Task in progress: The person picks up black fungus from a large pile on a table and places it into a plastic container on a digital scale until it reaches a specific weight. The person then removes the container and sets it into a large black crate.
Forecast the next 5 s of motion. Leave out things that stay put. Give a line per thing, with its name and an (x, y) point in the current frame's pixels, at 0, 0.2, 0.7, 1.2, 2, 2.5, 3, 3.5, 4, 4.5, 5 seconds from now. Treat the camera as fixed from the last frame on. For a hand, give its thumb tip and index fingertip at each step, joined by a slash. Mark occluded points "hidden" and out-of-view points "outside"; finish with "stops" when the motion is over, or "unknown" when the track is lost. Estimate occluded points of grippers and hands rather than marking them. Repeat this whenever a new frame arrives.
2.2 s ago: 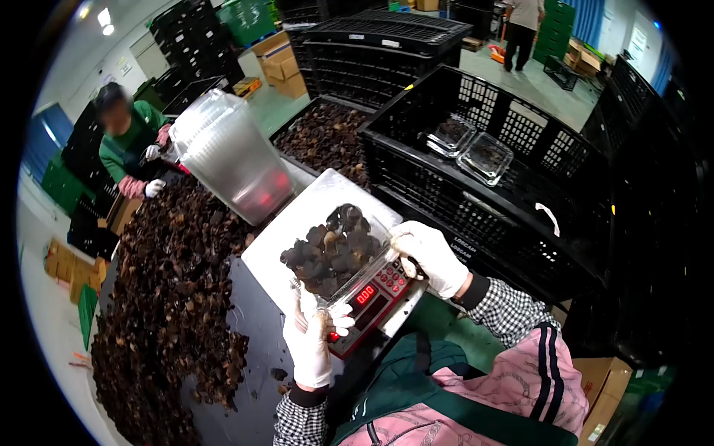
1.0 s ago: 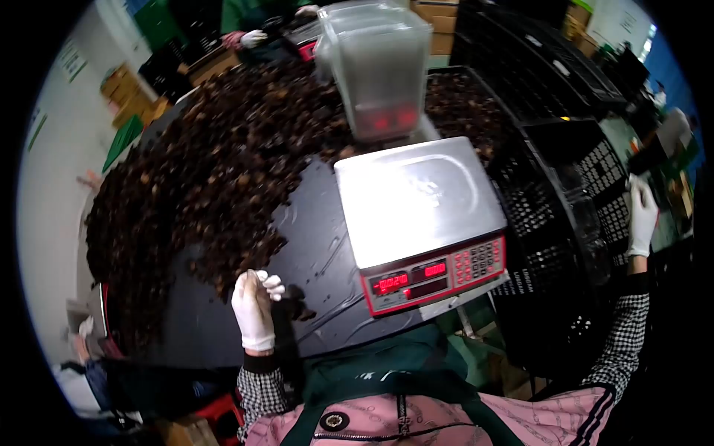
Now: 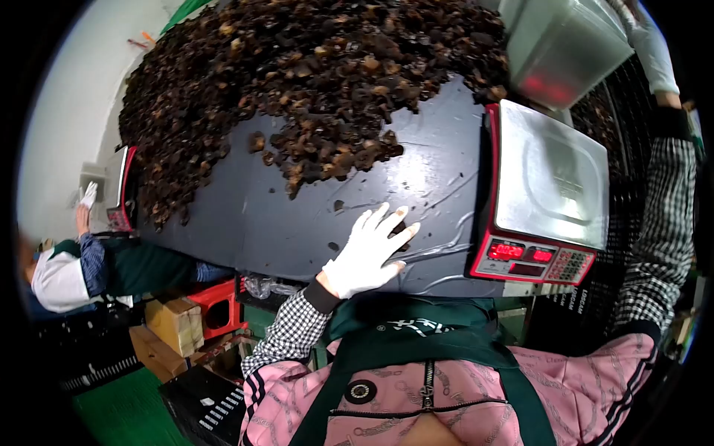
clear plastic clamshell container: hidden (606, 64) (559, 199) (571, 214) (565, 198) stops
small bunch of black fungus: (397, 232) (390, 228) (487, 223) (585, 201) (567, 220) stops
piece of black fungus: hidden hidden hidden hidden hidden hidden hidden hidden (369, 63) (546, 173) (582, 203)
left hand: (398, 265)/(417, 226) (393, 242)/(405, 223) (486, 225)/(512, 203) (578, 218)/(603, 198) (398, 130)/(382, 96) (399, 180)/(402, 153) (441, 180)/(439, 144) (390, 97)/(413, 91) (371, 72)/(376, 44) (564, 200)/(574, 170) (422, 197)/(422, 171)
right hand: outside/(619, 4) (623, 123)/(638, 98) (559, 260)/(575, 230) (620, 188)/(607, 174) (587, 235)/(587, 212) (435, 255)/(429, 247) (436, 261)/(428, 256) (434, 272)/(427, 267) (435, 272)/(429, 270) (434, 284)/(427, 281) (433, 285)/(423, 283)

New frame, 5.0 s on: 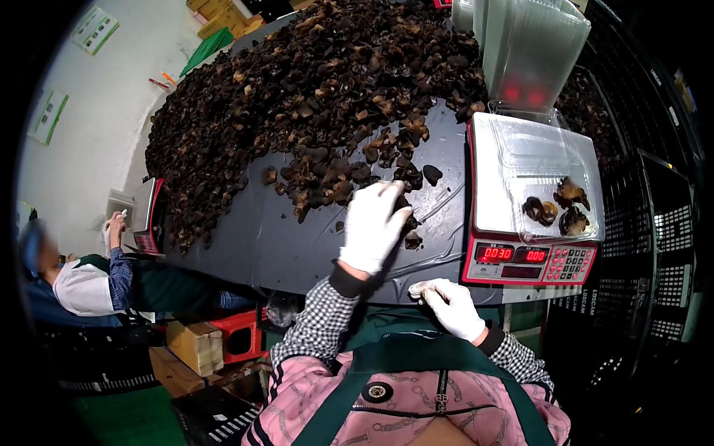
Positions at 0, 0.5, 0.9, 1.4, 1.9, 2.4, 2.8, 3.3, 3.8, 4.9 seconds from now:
handful of black fungus: hidden hidden (436, 299) (427, 307) (430, 300) (433, 278) (434, 260) (435, 280) (433, 284) (553, 204)
left hand: (405, 209)/(402, 185) (388, 210)/(384, 191) (432, 280)/(435, 264) (373, 264)/(377, 250) (355, 227)/(353, 212) (375, 226)/(370, 199) (413, 244)/(421, 217) (365, 182)/(372, 160) (438, 204)/(438, 161) (478, 223)/(494, 198)
right hand: (425, 291)/(415, 290) (423, 279)/(408, 280) (444, 262)/(426, 257) (429, 259)/(402, 261) (419, 274)/(409, 270) (411, 249)/(406, 236) (424, 256)/(425, 244) (424, 275)/(421, 263) (423, 280)/(420, 270) (597, 181)/(593, 169)

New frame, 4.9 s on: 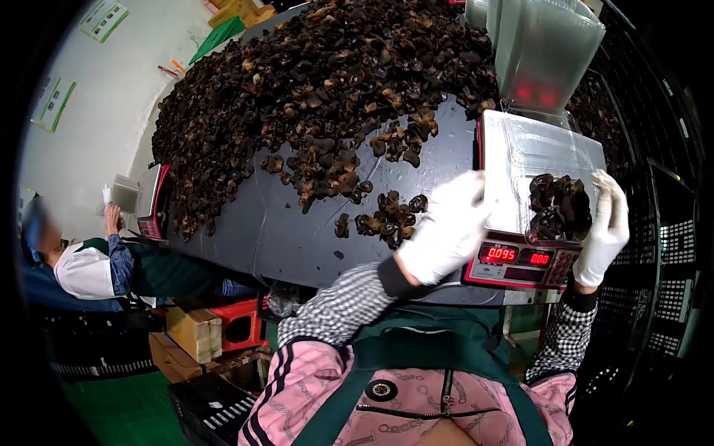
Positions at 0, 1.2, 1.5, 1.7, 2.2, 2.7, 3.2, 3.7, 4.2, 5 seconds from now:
handful of black fungus: hidden hidden (403, 226) (405, 225) (406, 226) (422, 246) (407, 246) (394, 245) (378, 243) (553, 198)
handful of black fungus: hidden hidden (349, 226) (340, 228) (352, 230) (350, 229) (326, 244) (329, 241) (334, 240) (442, 167)
left hand: (483, 222)/(501, 198) (402, 251)/(404, 211) (356, 225)/(355, 213) (338, 230)/(333, 216) (365, 229)/(351, 196) (359, 228)/(347, 197) (329, 245)/(321, 241) (324, 249)/(317, 224) (343, 248)/(327, 238) (453, 172)/(435, 159)
right hand: (606, 188)/(603, 175) (430, 227)/(430, 216) (428, 227)/(426, 214) (421, 227)/(418, 210) (406, 224)/(405, 214) (430, 231)/(418, 229) (400, 253)/(401, 241) (393, 237)/(392, 237) (367, 246)/(370, 238) (549, 204)/(558, 180)

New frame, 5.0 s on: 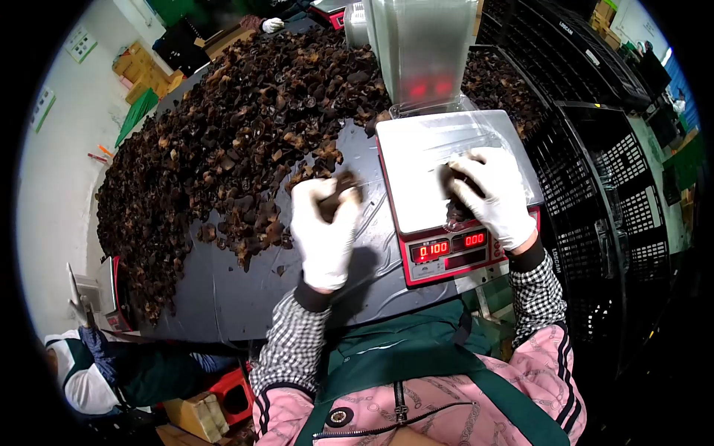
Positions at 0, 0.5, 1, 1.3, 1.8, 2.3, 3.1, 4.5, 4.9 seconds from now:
handful of black fungus: (457, 181) (493, 177) (493, 186) (493, 186) (493, 186) hidden hidden hidden hidden
handful of black fungus: (338, 193) (454, 148) (465, 167) (461, 170) (462, 177) hidden hidden hidden hidden
piece of black fungus: hidden hidden hidden hidden hidden (463, 223) (384, 291) (310, 248) (318, 258)
left hand: (349, 194)/(329, 188) (459, 151)/(452, 140) (455, 154)/(459, 142) (439, 169)/(455, 147) (454, 179)/(467, 156) (458, 213)/(457, 191) (371, 264)/(400, 259) (299, 248)/(297, 234) (273, 268)/(271, 258)
right hand: (457, 187)/(456, 162) (504, 178)/(508, 159) (507, 154)/(507, 148) (506, 159)/(505, 156) (512, 160)/(509, 154) (470, 227)/(476, 194) (396, 275)/(387, 250) (484, 160)/(472, 154) (444, 234)/(431, 225)

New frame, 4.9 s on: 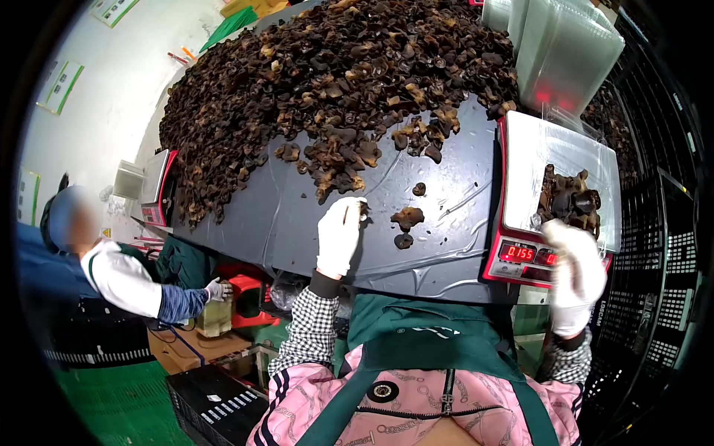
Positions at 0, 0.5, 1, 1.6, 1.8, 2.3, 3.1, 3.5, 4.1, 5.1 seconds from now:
clear plastic clamshell container: (570, 194) (570, 194) (570, 194) (570, 194) (570, 194) (570, 194) (570, 194) (570, 194) (570, 194) (551, 198)
piece of black fungus: (407, 217) (398, 225) (462, 285) (619, 208) hidden hidden hidden hidden hidden hidden
left hand: (356, 210)/(359, 200) (376, 219)/(377, 208) (420, 204)/(419, 199) (509, 190)/(515, 175) (589, 221)/(605, 206) (568, 223)/(583, 197) (481, 154)/(491, 142) (573, 179)/(582, 159) (396, 137)/(394, 128) (560, 183)/(571, 173)
right hand: (559, 244)/(554, 232) (406, 228)/(395, 210) (453, 293)/(460, 275) (613, 219)/(625, 204) (613, 215)/(620, 199) (612, 240)/(622, 223) (615, 262)/(622, 248) (594, 212)/(598, 197) (596, 251)/(603, 236) (570, 129)/(571, 130)

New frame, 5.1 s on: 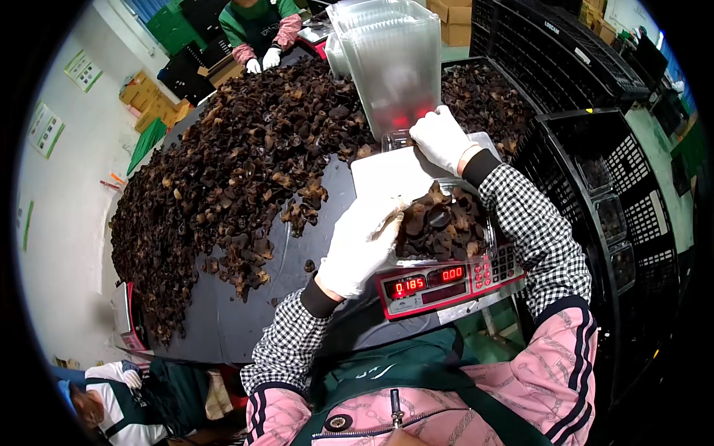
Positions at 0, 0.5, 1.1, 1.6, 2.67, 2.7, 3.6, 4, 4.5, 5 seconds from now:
clear plastic clamshell container: (438, 212) (436, 214) (436, 214) (436, 214) (437, 214) (437, 213) (447, 224) (544, 257) (635, 311) (630, 310)
left hand: (394, 218)/(400, 203) (278, 236)/(279, 223) (302, 257)/(300, 254) (292, 226)/(289, 217) (392, 144)/(374, 127) (393, 143)/(375, 125) (390, 253)/(394, 224) (459, 311)/(449, 248) (425, 268)/(428, 234) (397, 258)/(403, 243)
right hand: (421, 143)/(424, 143) (472, 214)/(471, 196) (506, 224)/(503, 217) (512, 235)/(510, 231) (489, 253)/(494, 236) (486, 255)/(492, 236) (488, 242)/(486, 239) (548, 290)/(563, 245) (646, 302)/(657, 300) (597, 294)/(593, 296)

